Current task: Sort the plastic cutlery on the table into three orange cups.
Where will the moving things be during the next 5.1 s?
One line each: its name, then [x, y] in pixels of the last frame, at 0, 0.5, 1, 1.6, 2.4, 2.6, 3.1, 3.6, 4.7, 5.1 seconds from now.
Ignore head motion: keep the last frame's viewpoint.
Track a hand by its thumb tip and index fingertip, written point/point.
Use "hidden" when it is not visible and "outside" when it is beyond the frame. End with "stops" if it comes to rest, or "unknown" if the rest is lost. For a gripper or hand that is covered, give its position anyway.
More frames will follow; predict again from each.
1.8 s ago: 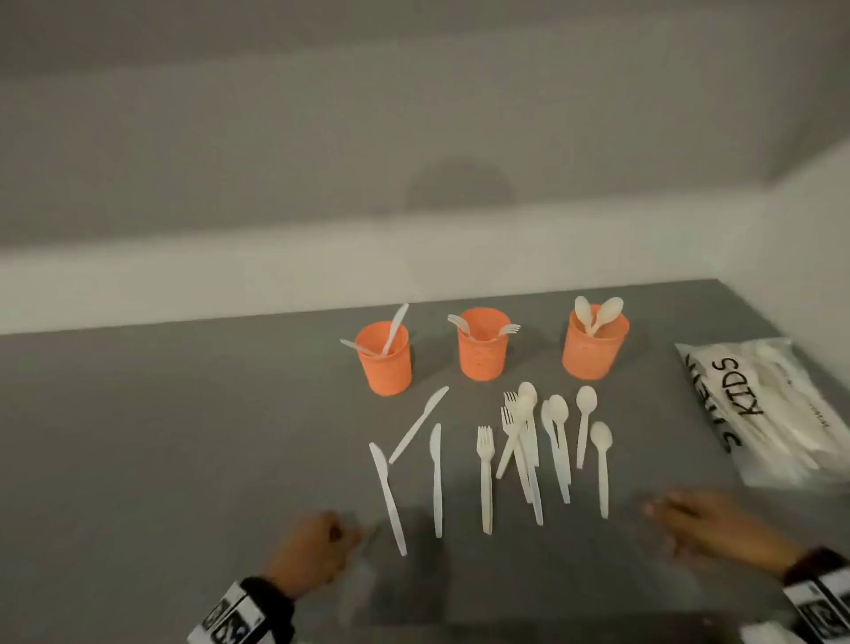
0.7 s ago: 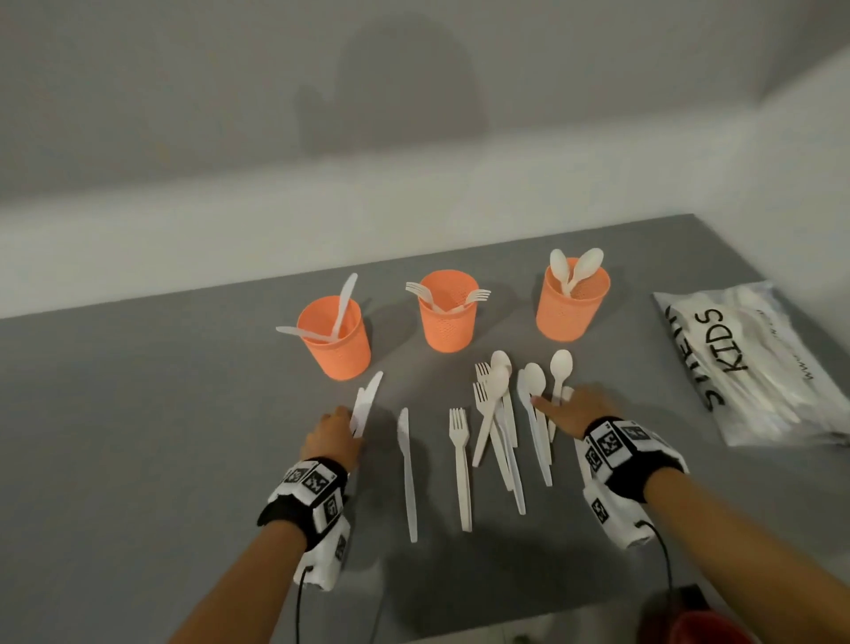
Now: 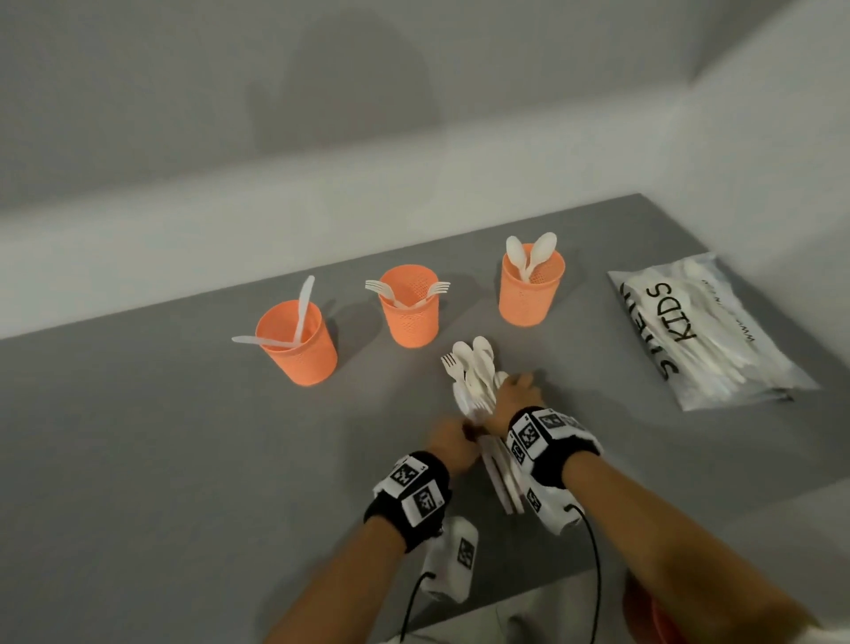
bunch of white plastic cutlery: [483, 405] [466, 403] [490, 414] [466, 417] [454, 421] [457, 370] [465, 329] [482, 300] [452, 299] [453, 324]
left hand: [471, 443]/[475, 440] [434, 377]/[428, 376] [469, 397]/[473, 393] [461, 444]/[474, 435] [464, 444]/[477, 441] [436, 446]/[445, 450] [412, 402]/[456, 435] [455, 333]/[479, 340] [445, 335]/[468, 345] [419, 314]/[423, 323]
right hand: [465, 416]/[514, 377] [498, 444]/[505, 393] [497, 438]/[510, 397] [477, 455]/[483, 405] [483, 438]/[478, 408] [470, 404]/[466, 365] [437, 339]/[445, 313] [441, 314]/[452, 293] [418, 329]/[418, 337] [426, 354]/[423, 354]

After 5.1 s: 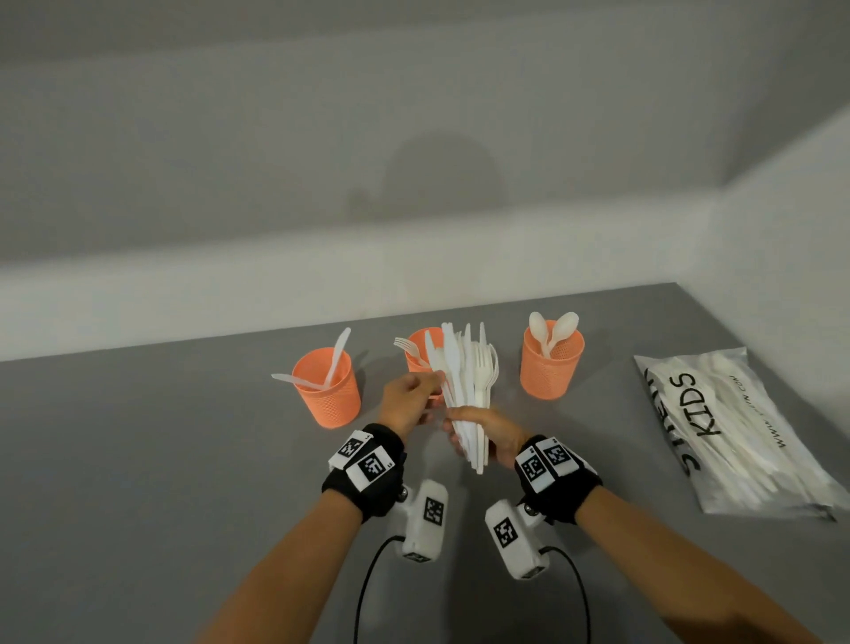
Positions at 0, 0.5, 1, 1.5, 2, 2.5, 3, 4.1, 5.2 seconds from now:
bunch of white plastic cutlery: [470, 388] [477, 393] [468, 396] [474, 391] [476, 395] [461, 390] [448, 392] [444, 376] [454, 385]
bunch of white plastic knives: [436, 365] [398, 360] [415, 370] [402, 361] [411, 358] [414, 327] [395, 323] [297, 319] [305, 364]
left hand: [440, 374]/[443, 383] [409, 360]/[416, 368] [429, 377]/[439, 387] [423, 358]/[428, 365] [426, 357]/[436, 374] [446, 332]/[436, 338] [418, 325]/[416, 336] [318, 303]/[320, 325] [459, 374]/[442, 381]
right hand: [442, 413]/[440, 413] [453, 419]/[450, 413] [439, 405]/[437, 412] [450, 410]/[451, 410] [446, 408]/[448, 412] [447, 411]/[442, 403] [430, 411]/[428, 409] [430, 397]/[424, 394] [426, 407]/[427, 400]

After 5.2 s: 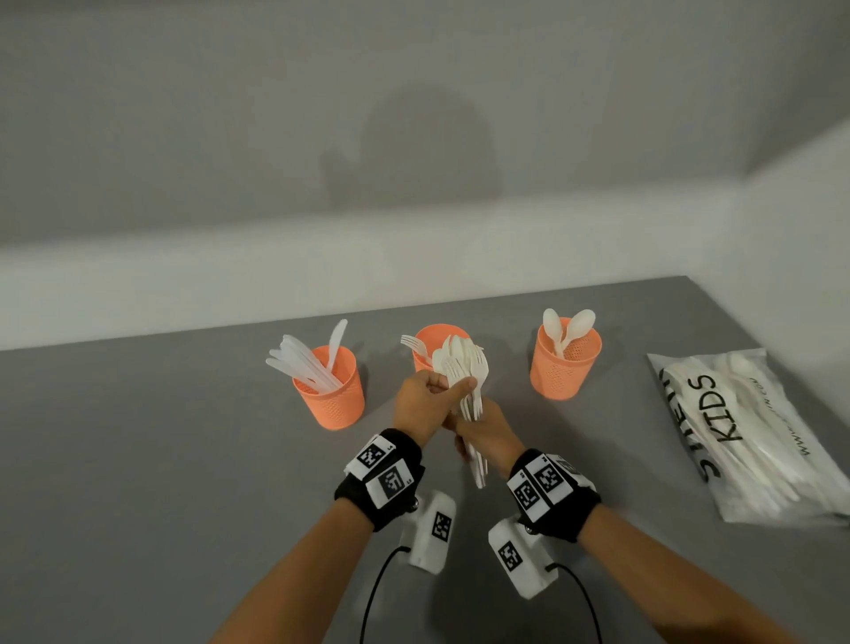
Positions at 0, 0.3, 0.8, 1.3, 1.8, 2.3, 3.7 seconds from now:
bunch of white plastic cutlery: [466, 392] [480, 396] [517, 387] [550, 381] [542, 373] [540, 372] [569, 308]
bunch of white plastic forks: hidden [447, 381] [433, 340] [495, 360] [466, 368] [507, 357] [427, 320]
left hand: [471, 380]/[453, 387] [461, 381]/[466, 386] [461, 324]/[453, 320] [512, 341]/[522, 357] [495, 345]/[483, 364] [530, 347]/[527, 357] [451, 313]/[436, 312]
right hand: [437, 414]/[438, 408] [448, 409]/[447, 403] [501, 398]/[502, 412] [532, 379]/[525, 386] [544, 399]/[540, 392] [540, 409]/[536, 389] [543, 303]/[556, 316]

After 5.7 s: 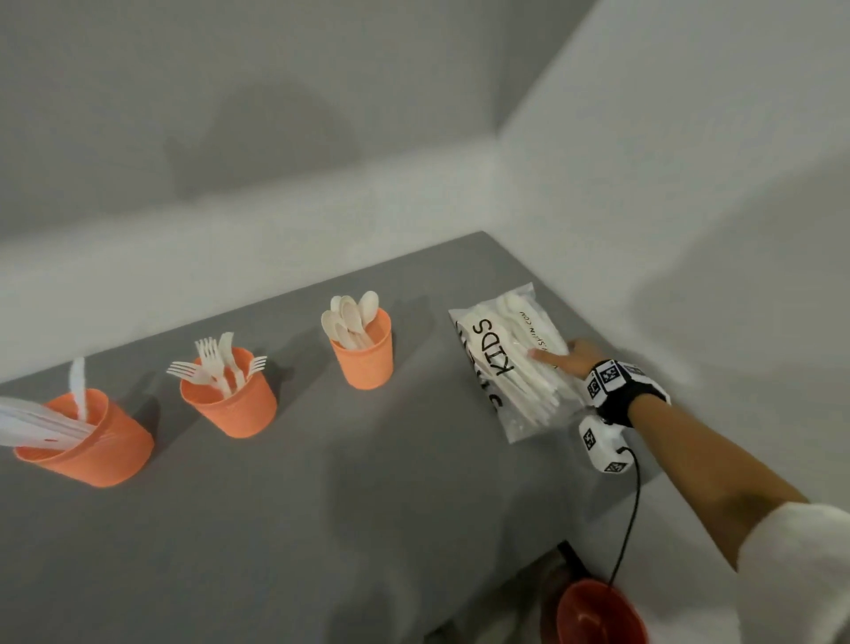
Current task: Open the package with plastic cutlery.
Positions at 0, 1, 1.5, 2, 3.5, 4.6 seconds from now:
translucent zip bag of cutlery: hidden hidden hidden hidden [214, 508] [254, 518]

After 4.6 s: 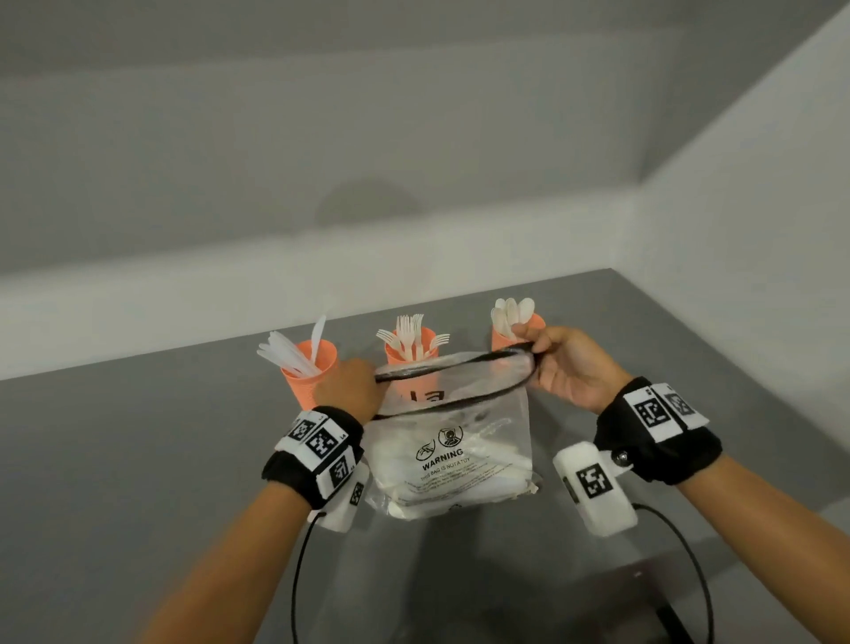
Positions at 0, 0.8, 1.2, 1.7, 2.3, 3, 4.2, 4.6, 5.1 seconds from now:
translucent zip bag of cutlery: [452, 438] [456, 459] [450, 469] [449, 469] [452, 472] [441, 469] [433, 444] [431, 447] [440, 468]
left hand: [385, 368]/[372, 383] [431, 455]/[426, 473] [393, 417]/[409, 424] [401, 430]/[418, 451] [410, 413]/[408, 434] [371, 428]/[384, 438] [365, 449]/[375, 438] [364, 434]/[358, 412] [372, 413]/[374, 439]
right hand: [529, 349]/[513, 327] [501, 364]/[504, 372] [475, 461]/[492, 476] [509, 399]/[498, 398] [514, 423]/[513, 429] [505, 412]/[483, 434] [508, 430]/[480, 419] [491, 433]/[496, 407] [481, 418]/[501, 440]

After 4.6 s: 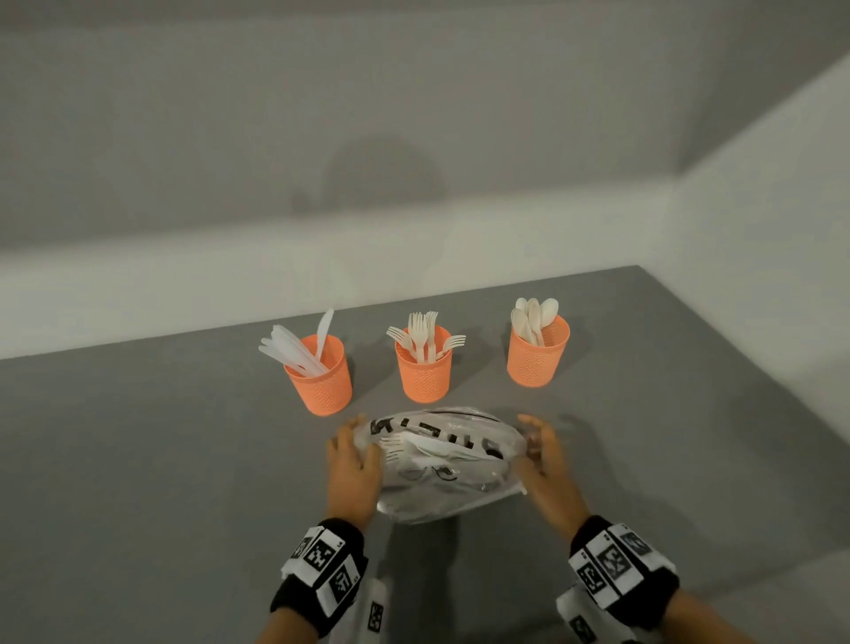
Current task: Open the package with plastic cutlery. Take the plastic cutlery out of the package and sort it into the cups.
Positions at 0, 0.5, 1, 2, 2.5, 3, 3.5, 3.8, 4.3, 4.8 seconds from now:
translucent zip bag of cutlery: [442, 462] [450, 484] [446, 478] [474, 462] [472, 467] [472, 473] [386, 481] [324, 493] [275, 506] [281, 512]
handful of mixed white plastic cutlery: hidden hidden hidden [470, 443] [465, 450] [468, 443] [381, 459] [317, 465] [269, 467] [300, 391]
left hand: [370, 444]/[364, 419] [379, 420]/[381, 449] [383, 467]/[395, 435] [414, 456]/[429, 420] [408, 459]/[421, 424] [403, 463]/[416, 432] [298, 487]/[321, 448] [226, 507]/[250, 467] [171, 526]/[191, 486] [196, 457]/[203, 439]
right hand: [508, 450]/[514, 422] [497, 431]/[519, 458] [471, 451]/[466, 449] [489, 486]/[488, 438] [481, 486]/[470, 441] [474, 482]/[474, 454] [390, 496]/[386, 461] [327, 505]/[330, 464] [268, 513]/[265, 462] [266, 416]/[275, 405]

